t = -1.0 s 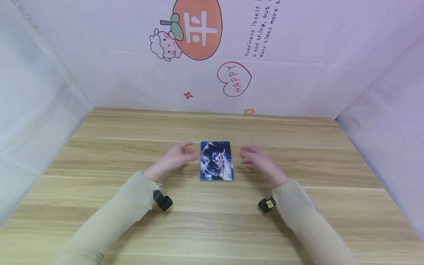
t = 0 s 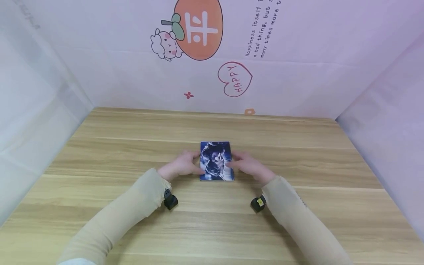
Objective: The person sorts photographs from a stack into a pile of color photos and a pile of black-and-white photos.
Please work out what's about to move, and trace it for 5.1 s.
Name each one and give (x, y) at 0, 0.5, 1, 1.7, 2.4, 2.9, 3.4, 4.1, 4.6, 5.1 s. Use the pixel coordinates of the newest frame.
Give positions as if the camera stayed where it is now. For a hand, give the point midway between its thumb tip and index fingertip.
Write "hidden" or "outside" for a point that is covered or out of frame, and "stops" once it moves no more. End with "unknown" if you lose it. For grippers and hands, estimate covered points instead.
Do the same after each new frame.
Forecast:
blue-toned color photo: (217, 160) (216, 160) (217, 157) (203, 147) (156, 150) (154, 156) (153, 159) stops
left hand: (207, 162) (208, 161) (209, 156) (192, 146) (147, 148) (145, 156) (146, 158) (145, 155) (164, 152) (183, 153)
right hand: (233, 157) (233, 157) (236, 152) (224, 143) (178, 147) (173, 153) (173, 156) (174, 150) (188, 145) (204, 146)

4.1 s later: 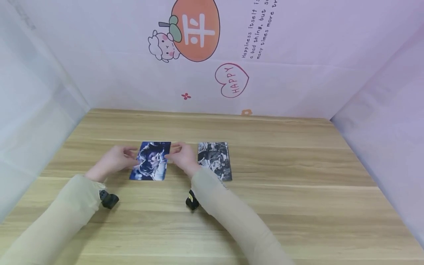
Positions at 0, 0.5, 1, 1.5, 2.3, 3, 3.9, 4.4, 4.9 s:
high-contrast black-and-white photo: (215, 160) (215, 160) (215, 160) (215, 160) (215, 160) (216, 161) (216, 162) (219, 158) (228, 157)
left hand: (143, 156) (162, 153) (181, 154) (194, 153) (203, 157) (204, 160) (205, 159) (207, 156) (212, 158)
right hand: (172, 151) (186, 145) (202, 147) (218, 150) (233, 154) (230, 158) (230, 157) (236, 153) (243, 153)

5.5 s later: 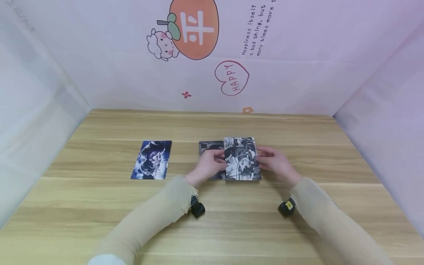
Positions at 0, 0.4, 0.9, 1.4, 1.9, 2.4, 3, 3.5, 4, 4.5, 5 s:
high-contrast black-and-white photo: (242, 158) (252, 159) (265, 157) (269, 158) stops
left hand: (229, 158) (241, 159) (252, 156) (256, 159) (257, 161) (257, 170) (259, 156) (256, 150) (247, 148) (234, 149) (215, 151)
right hand: (260, 154) (270, 154) (282, 153) (285, 156) (285, 158) (283, 159) (288, 150) (278, 146) (264, 148) (249, 153) (240, 157)

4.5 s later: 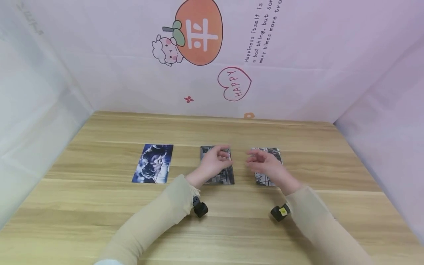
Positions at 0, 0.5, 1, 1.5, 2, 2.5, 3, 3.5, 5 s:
dark gray black-and-white photo: (217, 165) (217, 165) (217, 165) (217, 165) (217, 165) (217, 164) (218, 165) (218, 165) (227, 159)
left hand: (235, 154) (217, 155) (207, 158) (204, 159) (205, 161) (205, 162) (207, 164) (206, 163) (214, 159)
right hand: (251, 158) (241, 162) (237, 161) (236, 161) (234, 162) (234, 163) (234, 163) (234, 162) (246, 156)

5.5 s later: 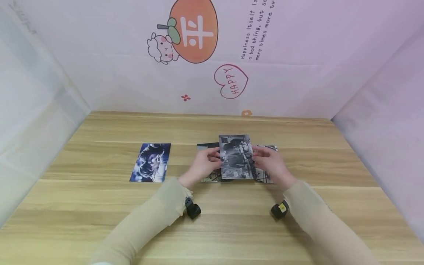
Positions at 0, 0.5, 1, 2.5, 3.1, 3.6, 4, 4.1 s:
dark gray black-and-white photo: (237, 156) (252, 157) (262, 159) (267, 163) stops
left hand: (225, 156) (242, 155) (251, 157) (255, 160) (255, 161) (253, 159) (245, 159) (244, 159)
right hand: (257, 153) (273, 154) (281, 155) (284, 161) (285, 160) (277, 156) (267, 158) (266, 159)

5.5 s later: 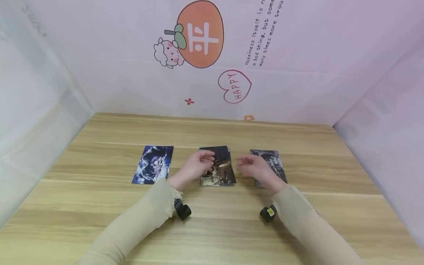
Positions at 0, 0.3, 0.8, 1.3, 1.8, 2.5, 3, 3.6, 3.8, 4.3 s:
left hand: (218, 159) (213, 158) (206, 157) (205, 159) stops

